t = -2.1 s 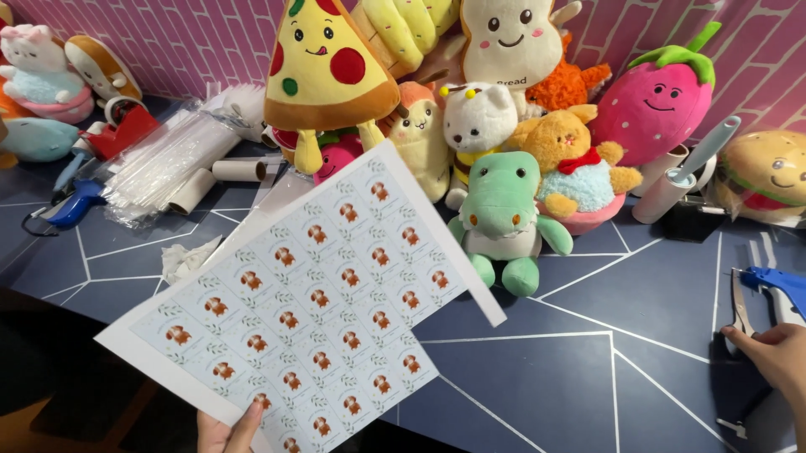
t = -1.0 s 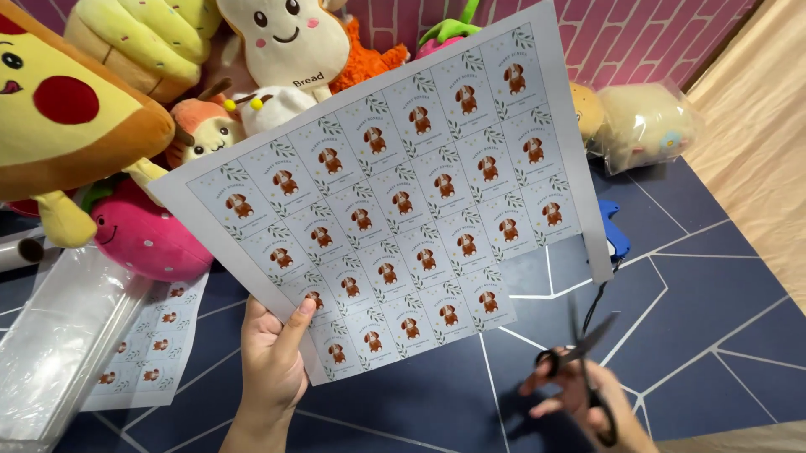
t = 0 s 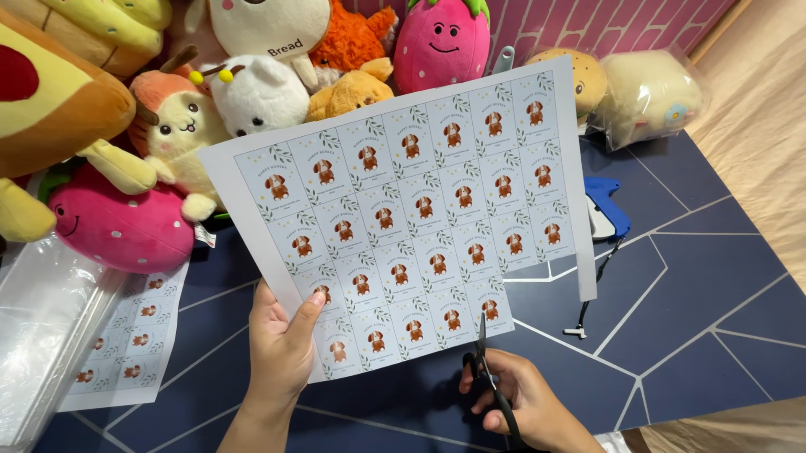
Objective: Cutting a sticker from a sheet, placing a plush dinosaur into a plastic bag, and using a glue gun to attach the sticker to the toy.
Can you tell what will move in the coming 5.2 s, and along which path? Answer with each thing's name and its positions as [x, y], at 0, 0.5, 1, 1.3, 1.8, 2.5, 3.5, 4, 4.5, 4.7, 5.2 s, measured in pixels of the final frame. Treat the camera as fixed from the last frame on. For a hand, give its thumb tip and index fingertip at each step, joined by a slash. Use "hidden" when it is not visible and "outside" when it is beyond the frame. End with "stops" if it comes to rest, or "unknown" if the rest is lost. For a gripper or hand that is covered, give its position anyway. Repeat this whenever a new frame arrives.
sheet of dog stickers: [413, 226] [414, 232] [410, 233] [410, 233] [411, 236] [412, 238] [430, 253] stops
left hand: [318, 294]/[299, 253] [320, 300]/[304, 262] [318, 304]/[304, 266] [319, 305]/[302, 266] [320, 308]/[303, 267] [321, 311]/[304, 271] [331, 320]/[321, 284] stops
right hand: [485, 417]/[463, 384] [485, 423]/[467, 394] [482, 420]/[472, 409] [479, 420]/[473, 411] [473, 418]/[481, 422] [472, 416]/[486, 428] [477, 401]/[477, 403] [474, 400]/[481, 411] [475, 399]/[486, 412] [475, 399]/[485, 411] [479, 407]/[483, 407]

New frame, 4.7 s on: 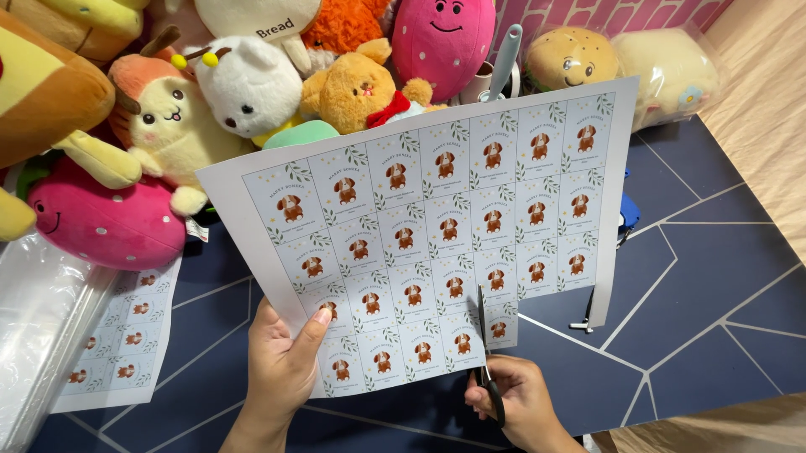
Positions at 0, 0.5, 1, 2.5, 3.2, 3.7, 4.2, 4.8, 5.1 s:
sheet of dog stickers: [435, 245] [433, 245] [421, 249] [428, 273] stops
black-handled scissors: [484, 356] [485, 361] [619, 377] [564, 355] [560, 360] stops
right hand: [464, 389]/[472, 399] [470, 400]/[470, 396] [640, 443]/[649, 394] [585, 406]/[610, 358] [586, 415]/[608, 363] [587, 414]/[612, 361] stops

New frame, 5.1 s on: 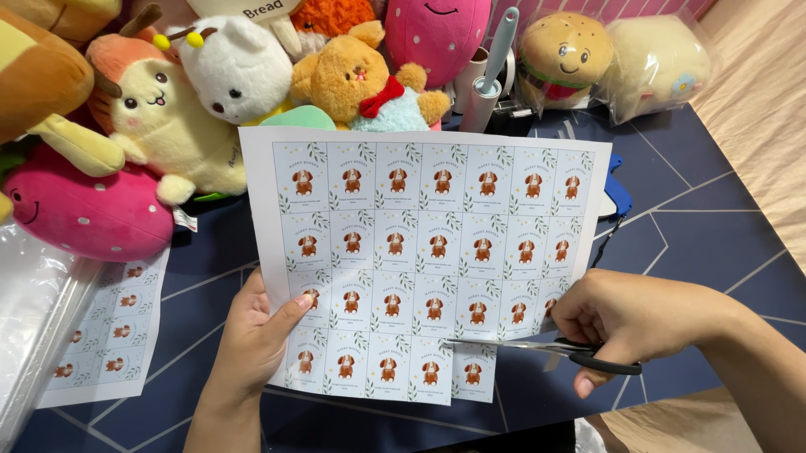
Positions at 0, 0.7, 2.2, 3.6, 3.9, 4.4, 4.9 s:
sheet of dog stickers: [422, 267] [422, 265] [425, 264] [427, 266] [424, 265] [411, 251] [376, 211]
black-handled scissors: [545, 347] [547, 346] [534, 344] [535, 347] [533, 345] [537, 335] [539, 318]
left hand: [308, 296]/[305, 256] [307, 297]/[303, 256] [311, 297]/[306, 257] [312, 299]/[309, 259] [311, 298]/[309, 258] [302, 294]/[294, 255] [282, 282]/[262, 239]
right hand: [575, 396]/[605, 345] [574, 393]/[607, 344] [562, 397]/[592, 342] [558, 393]/[590, 342] [557, 391]/[590, 341] [555, 381]/[585, 339] [576, 336]/[560, 317]

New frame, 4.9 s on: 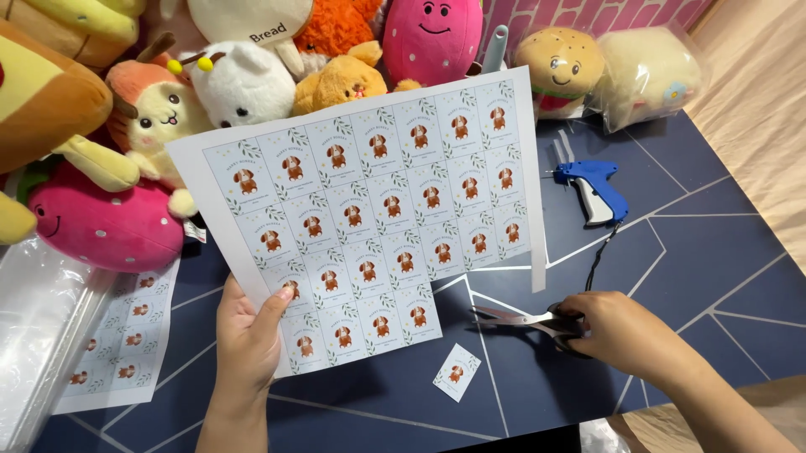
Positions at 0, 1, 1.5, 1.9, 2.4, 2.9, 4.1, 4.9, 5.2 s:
sheet of dog stickers: [375, 220] hidden hidden [112, 438] [91, 406] [94, 385] stops
black-handled scissors: [536, 322] [540, 302] [531, 302] [529, 303] [529, 302] [532, 299] [544, 181] [528, 192] [528, 192]
right hand: [574, 338]/[558, 321] [572, 324]/[576, 287] [559, 321]/[567, 287] [556, 324]/[562, 296] [554, 323]/[562, 289] [557, 323]/[569, 288] [554, 194]/[573, 206] [531, 220]/[544, 229] [509, 232]/[522, 239]

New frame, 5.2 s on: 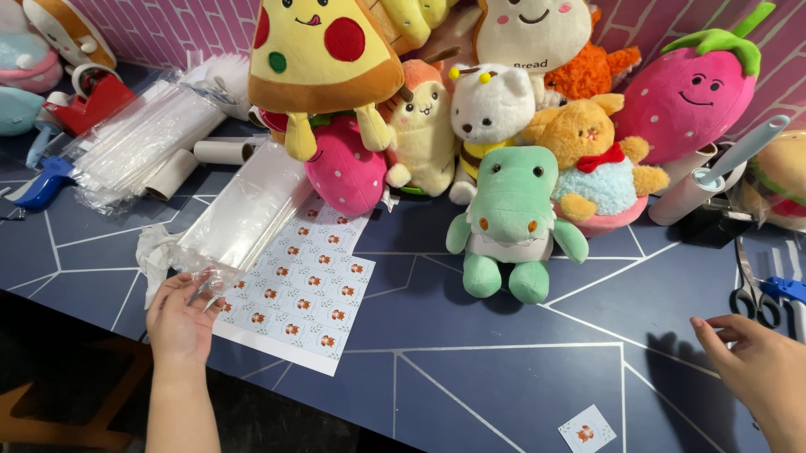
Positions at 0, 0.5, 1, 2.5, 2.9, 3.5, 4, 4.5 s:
short pack of clear plastic bags: [246, 216] [246, 216] [246, 216] [246, 213] [244, 216] [344, 310] [464, 332] [471, 339]
left hand: [195, 288]/[191, 281] [197, 265]/[210, 270] [198, 279]/[215, 260] [207, 253]/[207, 275] [182, 259]/[180, 258] [392, 358]/[397, 356] [523, 381]/[528, 347] [412, 344]/[408, 309]
right hand: [697, 319]/[706, 333] [676, 329]/[682, 340] [669, 333]/[675, 342] [666, 333]/[675, 342] [667, 334]/[674, 342] [667, 335]/[674, 343] [619, 355]/[617, 354] [572, 349]/[572, 354]

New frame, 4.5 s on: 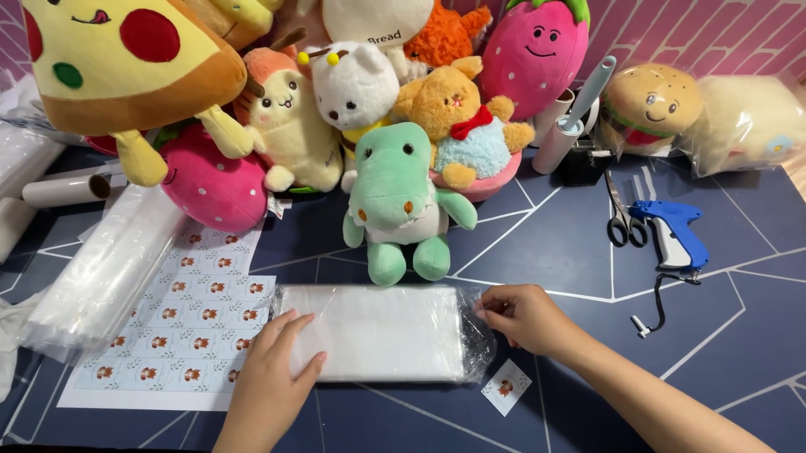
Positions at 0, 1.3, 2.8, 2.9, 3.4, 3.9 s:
single clear plastic bag: hidden hidden [522, 313] [536, 311] [604, 328] [614, 327]
left hand: [321, 356]/[312, 319] [320, 360]/[324, 326] [336, 370]/[314, 321] [336, 370]/[315, 322] [311, 363]/[298, 322] [299, 383]/[271, 345]
right hand: [478, 316]/[478, 320] [469, 311]/[470, 323] [545, 279]/[550, 293] [578, 275]/[580, 289] [691, 313]/[694, 324] [483, 322]/[495, 337]

